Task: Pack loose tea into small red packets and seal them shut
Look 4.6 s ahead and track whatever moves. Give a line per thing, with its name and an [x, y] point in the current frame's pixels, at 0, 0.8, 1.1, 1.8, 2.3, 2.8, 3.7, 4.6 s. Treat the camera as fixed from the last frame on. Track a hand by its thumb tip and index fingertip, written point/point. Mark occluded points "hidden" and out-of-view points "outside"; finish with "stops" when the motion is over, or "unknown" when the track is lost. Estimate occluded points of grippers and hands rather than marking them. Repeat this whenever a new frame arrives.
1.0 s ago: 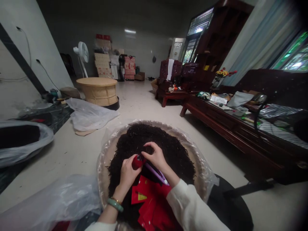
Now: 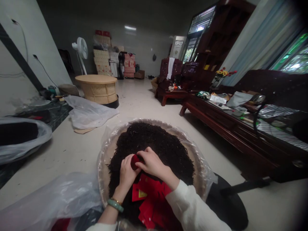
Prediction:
red tea packet with yellow label: [135, 162] [127, 160] [126, 161] [129, 158] [130, 160] [132, 158] [129, 163] [135, 168]
left hand: [137, 165]/[135, 155] [130, 160]/[126, 152] [129, 161]/[125, 153] [132, 161]/[128, 152] [134, 161]/[127, 150] [136, 164]/[132, 153] [134, 167]/[132, 161] [135, 162]/[138, 160]
right hand: [137, 164]/[137, 160] [138, 166]/[136, 152] [141, 163]/[135, 160] [135, 152]/[133, 145] [137, 150]/[135, 148] [137, 155]/[136, 157] [145, 146]/[142, 144] [136, 157]/[142, 163]

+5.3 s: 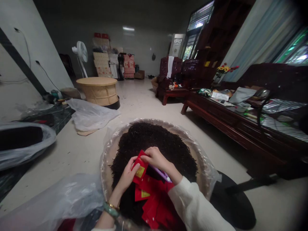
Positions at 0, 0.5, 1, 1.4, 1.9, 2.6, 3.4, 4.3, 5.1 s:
red tea packet with yellow label: [140, 167] [143, 171] [141, 171] [138, 169] [142, 173] [143, 177] [142, 179] [141, 179] [141, 176]
purple handheld heat sealer: [161, 173] [161, 173] [161, 173] [157, 168] [157, 160] [151, 161] [152, 163] [152, 163] [160, 167]
left hand: [140, 164]/[140, 158] [147, 170]/[145, 162] [148, 168]/[145, 164] [146, 165]/[143, 162] [150, 171]/[147, 166] [152, 174]/[149, 169] [143, 157]/[145, 158] [142, 157]/[144, 158] [148, 169]/[146, 165]
right hand: [141, 157]/[146, 163] [135, 159]/[142, 159] [148, 156]/[151, 156] [155, 173]/[155, 163] [153, 164]/[150, 157] [147, 165]/[146, 163] [147, 166]/[144, 162] [146, 167]/[143, 163] [150, 158]/[149, 157]

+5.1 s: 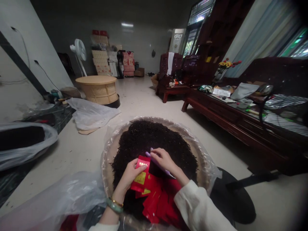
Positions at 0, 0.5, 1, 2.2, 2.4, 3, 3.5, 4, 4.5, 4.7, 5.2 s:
red tea packet with yellow label: [141, 173] [140, 177] [70, 215] hidden hidden hidden hidden hidden hidden hidden hidden
red tea packet with yellow label: [150, 184] [150, 184] [150, 184] [140, 163] [140, 166] [142, 166] [139, 164] [127, 159] [120, 159] stops
purple handheld heat sealer: [159, 164] [155, 158] stops
left hand: [148, 166]/[146, 163] [142, 157]/[143, 162] [126, 157]/[132, 157] [142, 163]/[142, 155] [141, 163]/[142, 158] [137, 162]/[139, 164] [134, 168]/[139, 156] [128, 162]/[125, 153] [124, 160]/[119, 153] stops
right hand: [149, 155]/[149, 154] [143, 163]/[148, 166] [128, 175]/[123, 172] [145, 155]/[141, 150] [143, 157]/[144, 161] [139, 175]/[136, 173] [138, 157]/[131, 163] [137, 140]/[137, 139] [125, 163]/[128, 151] [125, 162]/[129, 151] [130, 165]/[132, 157]

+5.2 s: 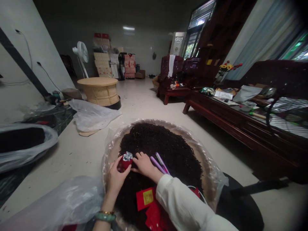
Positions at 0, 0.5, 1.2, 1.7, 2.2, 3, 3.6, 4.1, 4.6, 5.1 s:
red tea packet with yellow label: [125, 163] [132, 161] [142, 159] [141, 160] [141, 160] [137, 164] [145, 167] [147, 165] [147, 166] [148, 171]
handful of dark loose tea: hidden [145, 154] [150, 146] hidden hidden hidden hidden hidden hidden hidden
right hand: [131, 170]/[134, 161] [143, 143]/[141, 145] [162, 134]/[150, 138] [150, 140]/[140, 138] [146, 157]/[142, 151] [142, 161]/[141, 157] [146, 158]/[148, 164] [150, 153]/[153, 162] [150, 154]/[153, 162] [150, 159]/[149, 162]

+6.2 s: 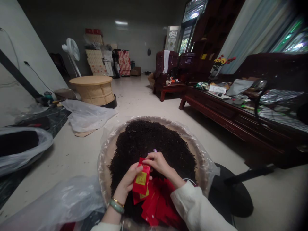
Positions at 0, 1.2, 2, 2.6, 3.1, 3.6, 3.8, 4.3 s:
purple handheld heat sealer: [157, 156] [151, 159] [151, 163] [151, 163] [151, 163] [150, 163] [149, 162] [150, 161]
left hand: [146, 166]/[147, 165] [150, 171]/[147, 165] [142, 159]/[145, 160] [142, 160]/[144, 160] [142, 160]/[145, 160] [141, 160]/[144, 159] [150, 171]/[147, 165] [150, 169]/[147, 165]
right hand: [142, 161]/[144, 164] [151, 164]/[148, 157] [149, 165]/[148, 167] [149, 166]/[147, 167] [148, 166]/[147, 168] [147, 165]/[147, 167] [148, 164]/[148, 166] [150, 162]/[147, 164]

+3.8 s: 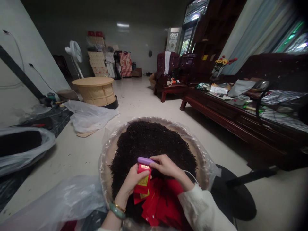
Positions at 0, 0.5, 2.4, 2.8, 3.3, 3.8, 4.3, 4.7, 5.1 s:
red tea packet with yellow label: [143, 178] [143, 178] outside outside hidden hidden hidden hidden hidden
red tea packet with yellow label: [141, 197] [141, 197] [141, 197] [140, 177] [141, 169] [139, 169] [137, 171] [137, 175] [137, 179]
right hand: [149, 164]/[148, 166] [150, 162]/[148, 164] [132, 176]/[128, 174] [146, 176]/[143, 177] [146, 161]/[146, 147] [147, 159]/[146, 153] [145, 164]/[142, 166] [142, 172]/[136, 172] [142, 176]/[134, 176]

